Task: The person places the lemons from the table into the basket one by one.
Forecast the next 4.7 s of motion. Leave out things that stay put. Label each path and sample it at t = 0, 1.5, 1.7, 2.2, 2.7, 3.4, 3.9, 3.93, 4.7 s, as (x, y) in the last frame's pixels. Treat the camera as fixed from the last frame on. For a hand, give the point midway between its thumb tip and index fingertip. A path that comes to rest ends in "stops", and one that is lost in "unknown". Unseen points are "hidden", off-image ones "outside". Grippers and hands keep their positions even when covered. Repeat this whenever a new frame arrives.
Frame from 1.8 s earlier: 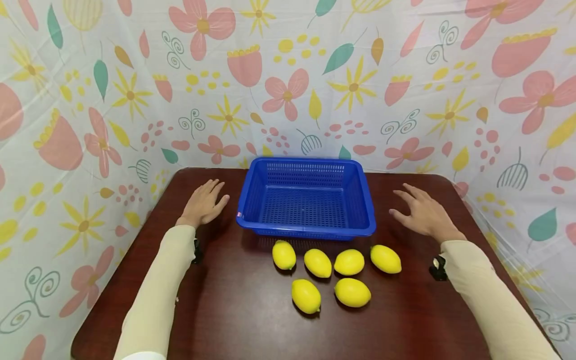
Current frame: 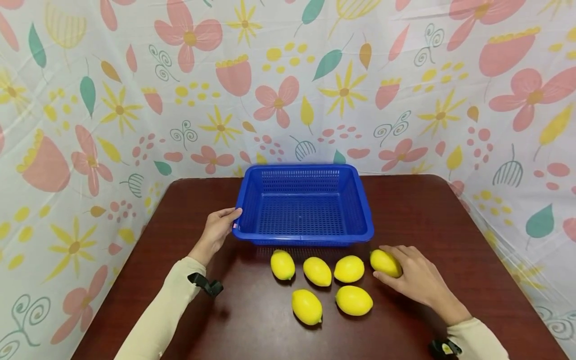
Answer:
yellow lemon: (385, 263) (352, 182) (339, 180) (321, 185) (320, 196) stops
right hand: (387, 260) (356, 182) (343, 180) (327, 187) (327, 196) (339, 183) (367, 228) (367, 233) (361, 293)

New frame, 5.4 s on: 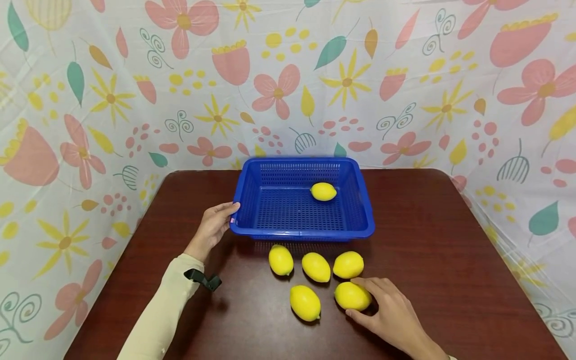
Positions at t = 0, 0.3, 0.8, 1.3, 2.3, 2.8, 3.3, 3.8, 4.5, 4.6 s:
yellow lemon: (353, 296) (354, 296) (363, 277) (351, 219) (301, 179) (297, 185) (296, 190) stops
right hand: (359, 297) (360, 297) (369, 276) (357, 218) (308, 179) (303, 186) (304, 190) (304, 178) (357, 221) (358, 232)

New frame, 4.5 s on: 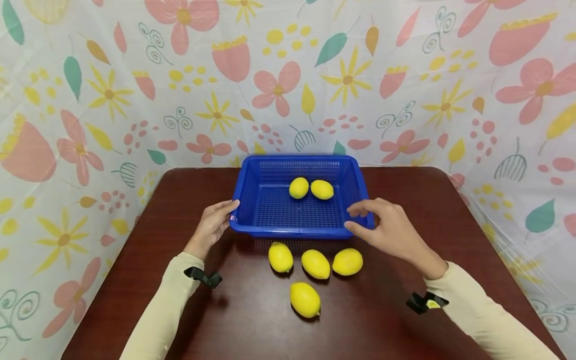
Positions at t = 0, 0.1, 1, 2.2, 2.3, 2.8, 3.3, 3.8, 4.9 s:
yellow lemon: (347, 262) (347, 262) (348, 263) (354, 265) (354, 264) (339, 226) (299, 192) (280, 177) (271, 187)
right hand: (357, 219) (358, 229) (356, 260) (358, 264) (358, 263) (343, 225) (302, 193) (284, 180) (278, 186)

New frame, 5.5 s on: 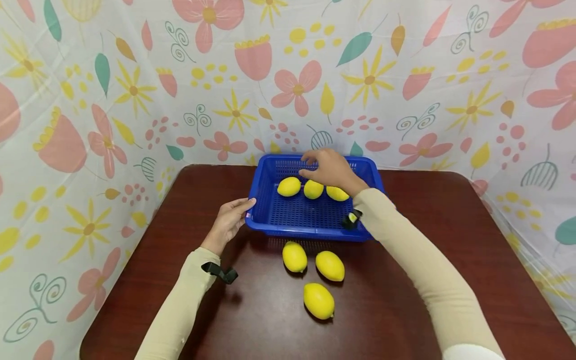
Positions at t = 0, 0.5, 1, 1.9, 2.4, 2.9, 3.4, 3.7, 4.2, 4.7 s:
yellow lemon: (330, 266) (330, 266) (330, 266) (330, 263) (338, 266) (354, 260) (360, 229) (357, 211) (347, 202) (340, 204)
right hand: (309, 169) (350, 211) (350, 263) (333, 264) (341, 265) (353, 259) (360, 230) (358, 210) (349, 202) (345, 205)

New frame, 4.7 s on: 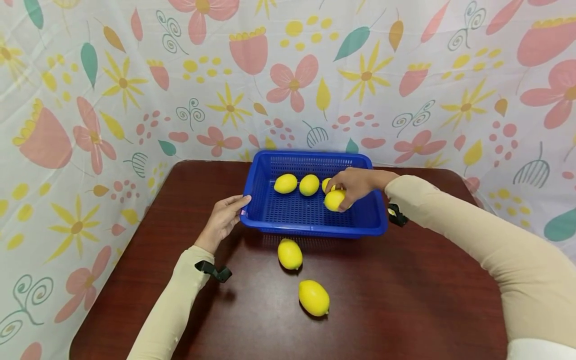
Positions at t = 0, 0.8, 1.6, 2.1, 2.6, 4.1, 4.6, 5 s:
yellow lemon: (314, 298) (314, 298) (314, 298) (314, 298) (314, 298) (329, 265) (336, 227) (333, 204)
right hand: (341, 202) (345, 211) (348, 195) (346, 237) (328, 284) (334, 264) (340, 228) (336, 204)

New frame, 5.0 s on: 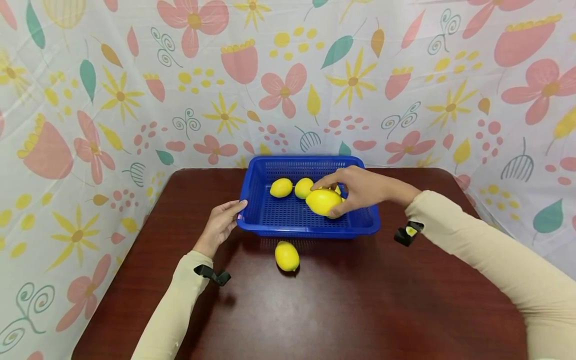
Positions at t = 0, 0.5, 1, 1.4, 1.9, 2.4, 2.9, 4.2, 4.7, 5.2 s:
yellow lemon: (324, 203) (314, 193) (308, 198) (307, 204) stops
yellow lemon: (287, 256) (287, 256) (287, 256) (287, 256) (287, 256) (287, 256) (287, 256) (285, 255) (285, 257) (289, 235)
right hand: (328, 203) (320, 195) (315, 200) (313, 206) (315, 197) (321, 200) (313, 236) (292, 254) (291, 256) (293, 233)

